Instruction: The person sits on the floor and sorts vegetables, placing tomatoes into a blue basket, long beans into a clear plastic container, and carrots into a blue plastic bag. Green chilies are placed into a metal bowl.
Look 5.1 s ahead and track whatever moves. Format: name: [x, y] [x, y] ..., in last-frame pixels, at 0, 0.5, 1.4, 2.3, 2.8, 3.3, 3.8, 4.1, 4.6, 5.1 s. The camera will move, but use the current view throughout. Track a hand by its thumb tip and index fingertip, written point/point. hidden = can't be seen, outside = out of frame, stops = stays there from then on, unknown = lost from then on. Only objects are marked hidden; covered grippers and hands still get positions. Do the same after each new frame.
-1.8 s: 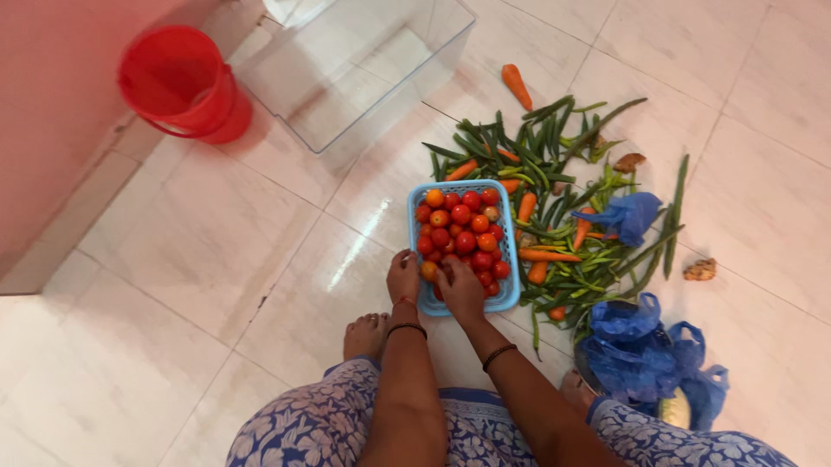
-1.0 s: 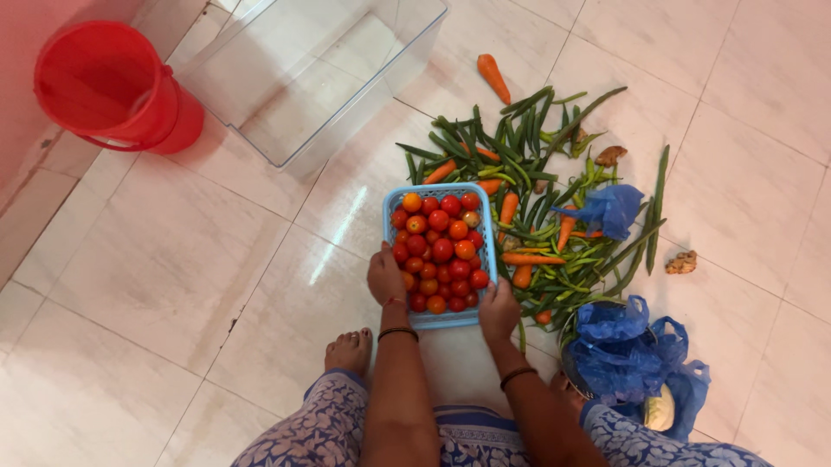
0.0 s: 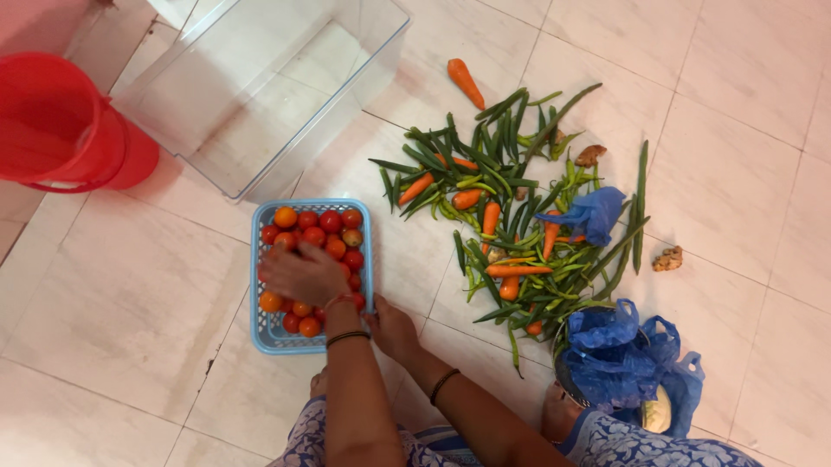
bunch of long green drumstick beans: hidden hidden hidden hidden [546, 210] [517, 224] [505, 257] [497, 249] [494, 251] [468, 262]
long slender carrot: [517, 270] [513, 272] [502, 240] [490, 242] [488, 231] [487, 228] [470, 235] stops
small blue plastic bag: [595, 214] [595, 214] [595, 214] [585, 202] [553, 165] [531, 166] [519, 169] stops
left hand: [301, 240]/[276, 243] [468, 256]/[464, 237] [499, 256]/[487, 243] [494, 259]/[482, 249] [496, 251]/[485, 244] [506, 264]/[497, 256] [504, 337]/[491, 322] [504, 322]/[497, 314] [507, 289]/[493, 280] [486, 268]/[477, 272]
right hand: [370, 313]/[372, 295] [518, 274]/[532, 264] [562, 267]/[563, 248] [543, 262]/[567, 260] [529, 243]/[532, 236] [517, 270]/[530, 250] [498, 311]/[497, 293] [508, 290]/[507, 285] [509, 258]/[514, 246] [548, 265]/[549, 258]

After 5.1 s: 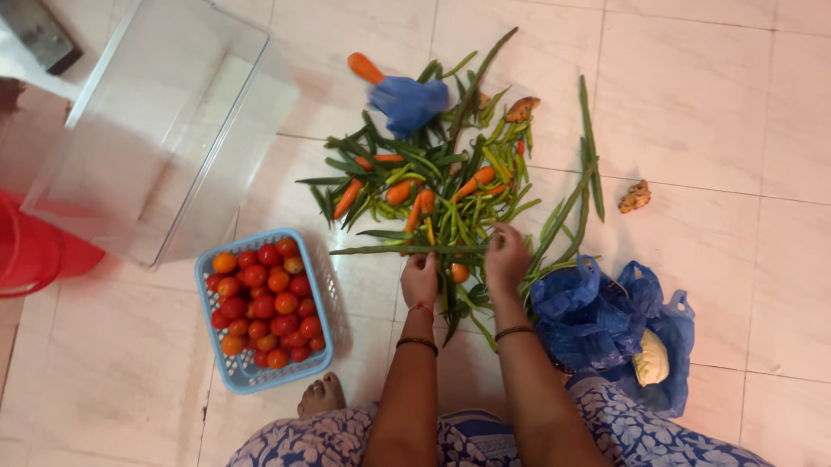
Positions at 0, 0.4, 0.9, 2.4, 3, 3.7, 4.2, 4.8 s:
bunch of long green drumstick beans: [413, 249] [418, 247] [424, 244] [441, 222] [438, 211] [417, 204] [402, 215] [409, 222]
left hand: [433, 252]/[429, 256] [425, 244]/[415, 254] [422, 239]/[421, 239] [450, 220]/[434, 202] [444, 212]/[440, 198] [416, 201]/[413, 192] [407, 202]/[402, 193] [412, 206]/[403, 197]
right hand: [496, 233]/[497, 225] [563, 204]/[600, 203] [555, 199]/[576, 200] [516, 187]/[534, 185] [525, 193]/[529, 182] [453, 231]/[450, 215] [435, 232]/[440, 205] [410, 236]/[418, 207]

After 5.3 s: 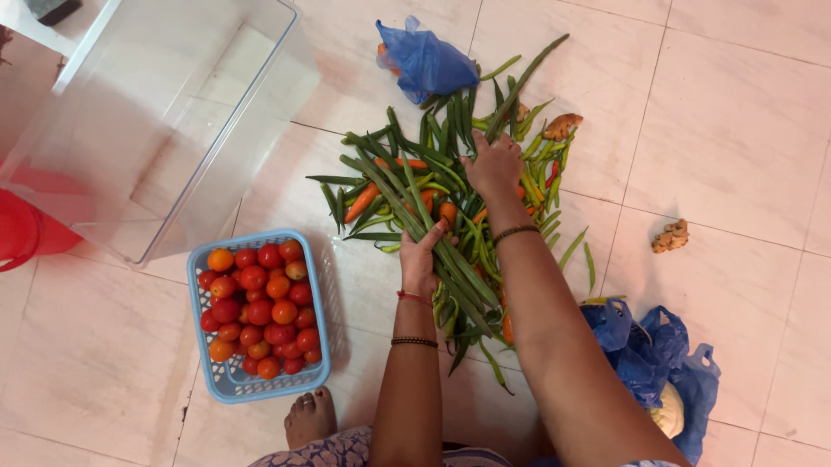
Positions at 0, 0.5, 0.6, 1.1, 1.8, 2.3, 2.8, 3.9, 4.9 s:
clear plastic container: [162, 123] [162, 123] [162, 123] [162, 123] [162, 123] [162, 123] [162, 123] [162, 123] [179, 119]
bunch of long green drumstick beans: [430, 237] [431, 235] [432, 236] [435, 239] [444, 219] [409, 203] [388, 198] [309, 219] [399, 197]
left hand: [442, 223]/[424, 211] [441, 221]/[427, 210] [441, 221]/[427, 209] [443, 222]/[427, 211] [459, 223]/[441, 199] [435, 206]/[400, 177] [418, 196]/[380, 172] [368, 215]/[340, 181] [233, 184]/[228, 170]
right hand: [463, 159]/[479, 133] [509, 179]/[530, 164] [517, 197]/[525, 178] [476, 298]/[466, 271] [482, 256]/[473, 244] [555, 233]/[520, 216] [510, 224]/[480, 226] [395, 282]/[392, 240] [429, 250]/[425, 239]

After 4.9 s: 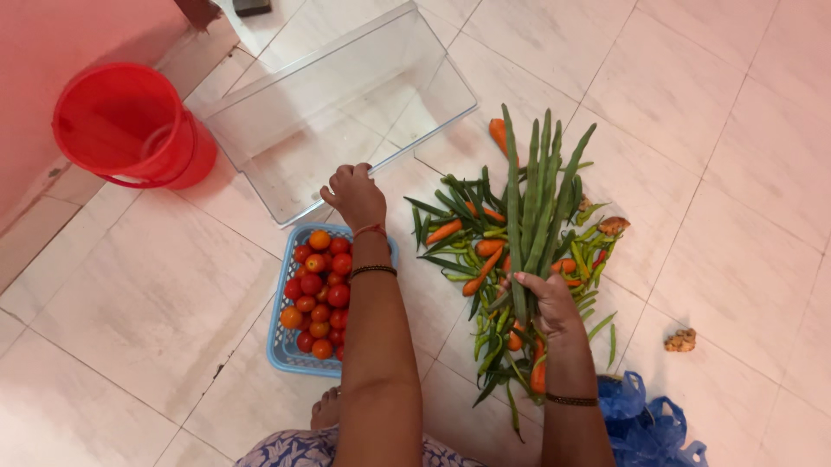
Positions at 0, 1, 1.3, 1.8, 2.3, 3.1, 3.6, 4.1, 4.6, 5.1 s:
clear plastic container: [340, 119] [400, 130] [397, 132] [397, 132] [399, 129] [400, 130] [405, 129] [403, 133] [411, 148] [425, 161]
bunch of long green drumstick beans: [538, 214] [519, 148] [471, 116] [491, 118] [489, 97] [445, 134] [413, 152] [411, 145] [405, 163] [414, 172]
left hand: [367, 178]/[367, 167] [408, 193]/[413, 187] [420, 198]/[420, 183] [418, 196]/[421, 184] [414, 191]/[420, 184] [416, 189]/[422, 182] [427, 188]/[424, 182] [435, 188]/[424, 184] [433, 217]/[425, 211] [435, 238]/[430, 226]
right hand: [521, 273]/[515, 265] [531, 206]/[535, 205] [510, 169]/[513, 154] [516, 116]/[520, 109] [515, 86]/[515, 70] [476, 126]/[470, 123] [537, 105]/[533, 92] [475, 138]/[469, 133] [459, 189]/[454, 183] [416, 194]/[416, 159]

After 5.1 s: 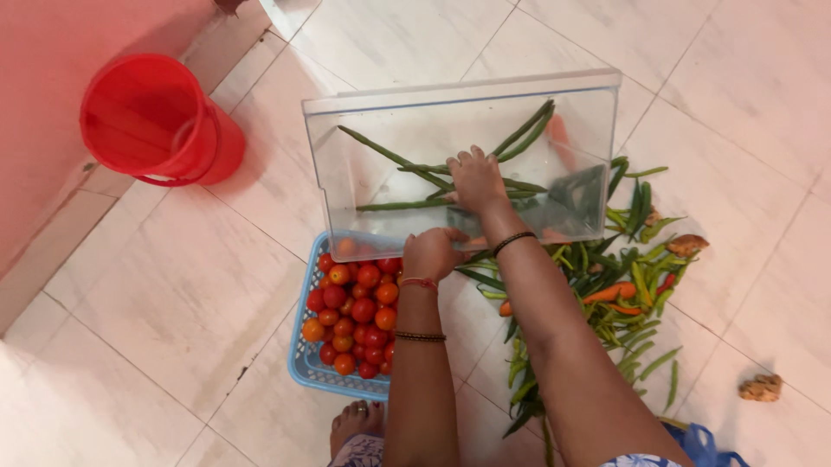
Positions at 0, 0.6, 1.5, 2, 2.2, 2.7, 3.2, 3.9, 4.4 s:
bunch of long green drumstick beans: [448, 179] [450, 181] [455, 192] [462, 173] [440, 183] [439, 193] [433, 187] [447, 192] [448, 197]
right hand: [450, 197]/[452, 157] [483, 182]/[469, 167] [503, 172]/[502, 164] [500, 163]/[503, 157] [447, 180]/[447, 170] [458, 208]/[467, 182] [478, 197]/[473, 184] [470, 196]/[466, 186] [468, 197]/[466, 176]

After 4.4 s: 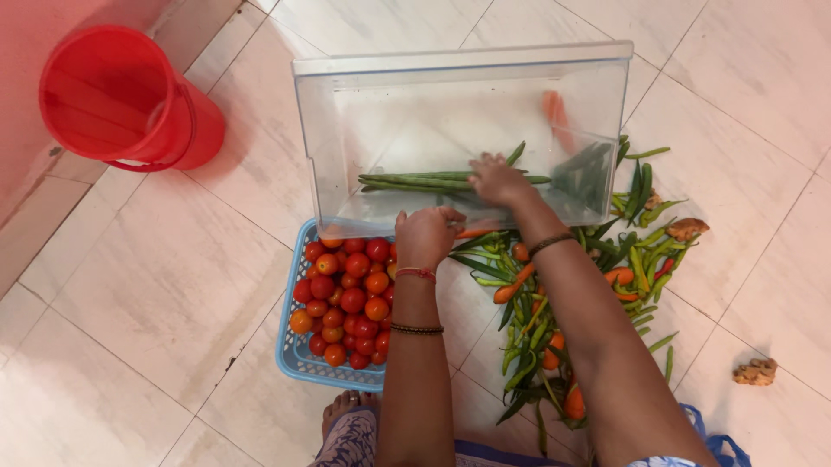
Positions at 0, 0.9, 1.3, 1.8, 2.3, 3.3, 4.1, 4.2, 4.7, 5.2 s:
clear plastic container: [461, 140] [438, 128] [376, 122] [372, 121] [376, 125] [375, 121] [402, 118] [418, 114] [443, 106] [443, 106]
large thick carrot: [558, 118] [558, 118] [558, 118] [558, 118] [558, 118] [569, 103] [602, 209] [602, 225] [600, 289] [572, 433]
left hand: [460, 226]/[461, 221] [457, 220]/[457, 206] [414, 198]/[413, 187] [402, 184]/[402, 178] [401, 196]/[401, 190] [409, 184]/[410, 177] [438, 194]/[438, 187] [456, 194]/[454, 188] [523, 235]/[517, 214] [528, 381]/[523, 340]
right hand: [469, 178]/[467, 157] [575, 194]/[585, 182] [526, 152]/[535, 145] [518, 181]/[515, 176] [424, 210]/[436, 193] [549, 169]/[566, 137] [566, 236]/[572, 237] [561, 247]/[567, 247] [587, 280]/[597, 272] [563, 378]/[567, 363]

